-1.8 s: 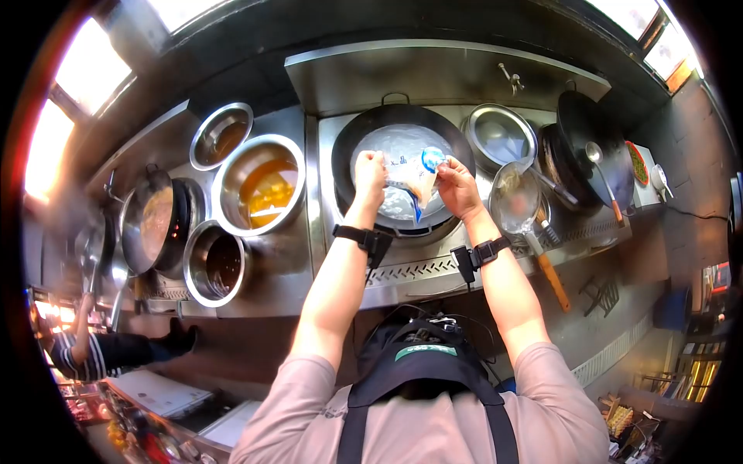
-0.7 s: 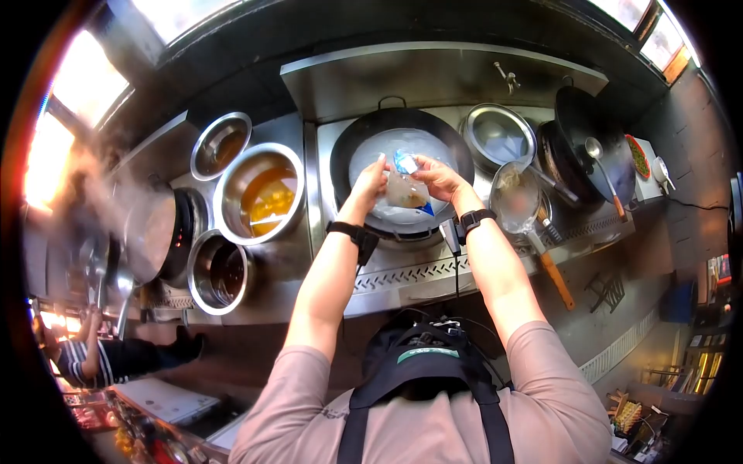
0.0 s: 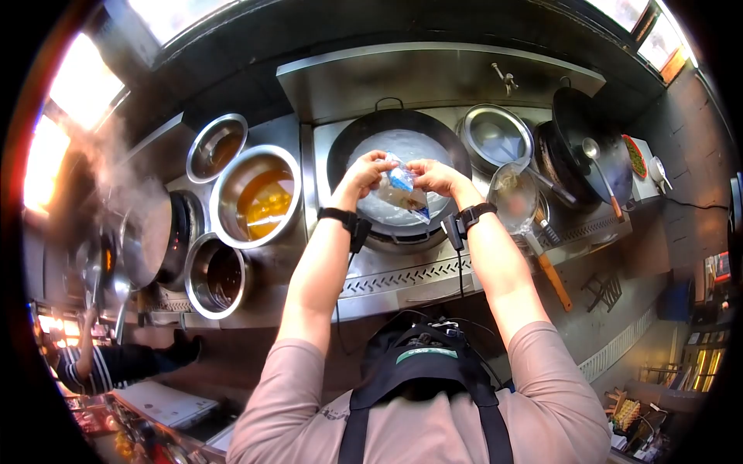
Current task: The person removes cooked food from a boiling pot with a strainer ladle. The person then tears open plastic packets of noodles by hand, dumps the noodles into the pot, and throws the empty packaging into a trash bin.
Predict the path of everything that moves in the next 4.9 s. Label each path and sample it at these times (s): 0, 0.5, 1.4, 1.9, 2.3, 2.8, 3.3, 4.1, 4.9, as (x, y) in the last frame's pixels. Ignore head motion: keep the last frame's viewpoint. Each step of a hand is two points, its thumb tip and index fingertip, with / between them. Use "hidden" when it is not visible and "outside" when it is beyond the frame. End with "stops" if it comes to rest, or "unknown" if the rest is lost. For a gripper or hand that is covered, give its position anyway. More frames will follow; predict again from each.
clear and blue noodle packet: (402, 189) (402, 189) (411, 191) (417, 190) (419, 189) (419, 183) (409, 179) stops
left hand: (395, 163)/(390, 161) (395, 166)/(383, 160) (406, 179)/(403, 172) (408, 183)/(406, 172) (411, 184)/(408, 174) (402, 158)/(398, 156) (381, 159)/(374, 155) (387, 168)/(389, 164) (389, 162)/(383, 161)
right hand: (409, 187)/(401, 177) (413, 180)/(406, 170) (422, 176)/(418, 170) (426, 182)/(415, 172) (427, 178)/(416, 170) (415, 168)/(421, 170) (419, 186)/(425, 178) (419, 169)/(418, 162) (392, 167)/(410, 173)

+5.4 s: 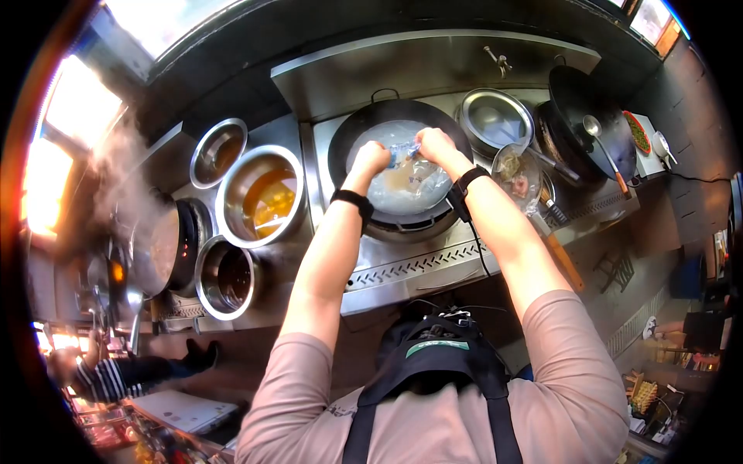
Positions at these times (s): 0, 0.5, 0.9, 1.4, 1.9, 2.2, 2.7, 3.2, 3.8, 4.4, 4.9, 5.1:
clear and blue noodle packet: (403, 161) (402, 160) (403, 156) (403, 139) (452, 131) (583, 198) (625, 364) hidden hidden hidden hidden hidden
left hand: (387, 152)/(385, 155) (382, 160)/(380, 155) (381, 147)/(380, 144) (378, 129)/(377, 130) (407, 138)/(405, 126) (415, 169)/(415, 162) (407, 189)/(407, 181) (526, 251)/(519, 235) outside outside outside outside
right hand: (416, 153)/(418, 145) (421, 153)/(420, 149) (420, 150)/(414, 144) (429, 137)/(421, 128) (490, 134)/(491, 122) (601, 197)/(611, 184) (626, 376)/(631, 371) (607, 399)/(611, 400) (539, 344)/(534, 342) (395, 449)/(389, 447) outside outside

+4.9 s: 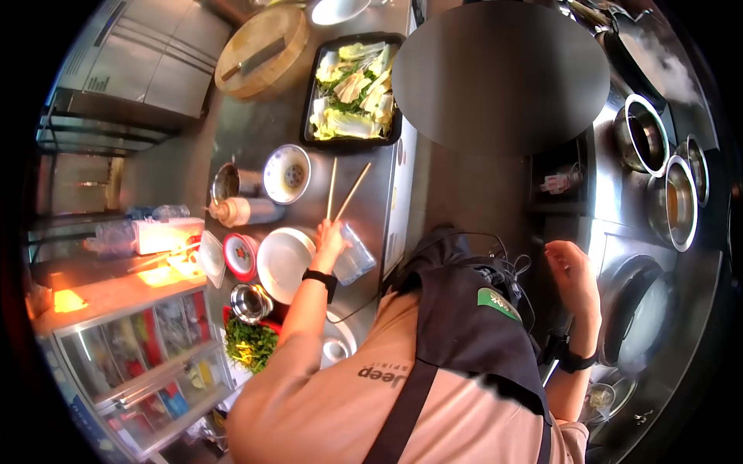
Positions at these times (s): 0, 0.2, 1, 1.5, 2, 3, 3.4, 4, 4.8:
clear and blue noodle packet: (353, 255) (350, 260) (608, 230) (642, 280) (633, 256) (592, 274) (600, 281) (611, 313) (624, 336)
left hand: (347, 244)/(338, 226) (345, 252)/(341, 238) (643, 225)/(637, 219) (652, 287)/(664, 276) (627, 265)/(638, 247) (607, 287)/(600, 285) (607, 296)/(602, 289) (632, 314)/(633, 311) (686, 391)/(689, 385)
right hand: (553, 257)/(551, 247) (567, 265)/(566, 256) (649, 283)/(641, 236) (662, 300)/(665, 280) (648, 273)/(651, 264) (619, 283)/(623, 280) (622, 291)/(630, 287) (646, 329)/(639, 317) (650, 352)/(645, 318)

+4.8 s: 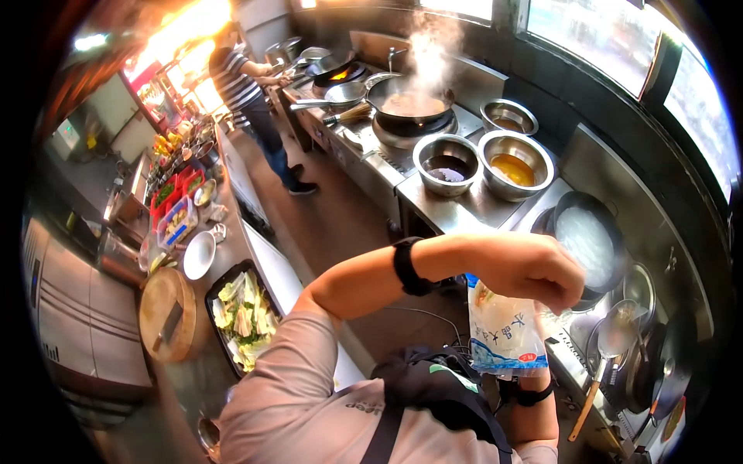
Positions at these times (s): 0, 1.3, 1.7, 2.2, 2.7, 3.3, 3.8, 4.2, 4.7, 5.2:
clear and blue noodle packet: (505, 327) (636, 249) (634, 240) (621, 235) (608, 244) (604, 228) (597, 239) stops
left hand: (555, 314)/(554, 306) (640, 206)/(640, 210) (630, 201)/(631, 205) (621, 205)/(618, 208) (621, 205)/(616, 206) (614, 213)/(596, 217) (599, 228)/(591, 218) (603, 220)/(598, 216) (592, 229)/(590, 229) (597, 242)/(587, 230)
right hand: (534, 311)/(509, 299) (634, 247)/(639, 242) (630, 246)/(632, 240) (636, 245)/(628, 234) (604, 248)/(603, 250) (606, 238)/(613, 238) (608, 234)/(613, 236) (602, 238)/(603, 246) (604, 245)/(606, 253) (606, 237)/(604, 243)

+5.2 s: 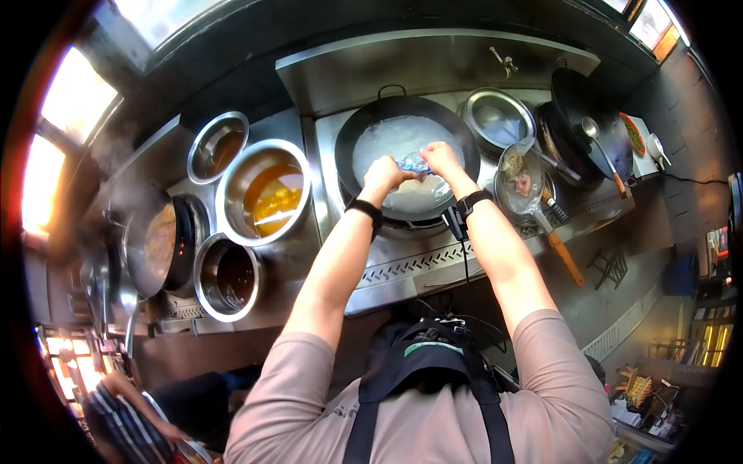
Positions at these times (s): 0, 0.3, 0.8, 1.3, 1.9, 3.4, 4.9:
clear and blue noodle packet: (413, 167) (414, 166) (417, 150) (419, 127) (431, 114) (497, 194) hidden
left hand: (418, 179)/(394, 177) (414, 168)/(395, 169) (400, 137)/(394, 142) (390, 114)/(391, 115) (437, 134)/(418, 115) (484, 203)/(481, 177) (603, 406)/(596, 400)
right hand: (420, 152)/(424, 157) (421, 156)/(424, 160) (434, 139)/(438, 146) (452, 108)/(436, 122) (432, 140)/(426, 131) (523, 214)/(521, 199) (425, 462)/(425, 461)

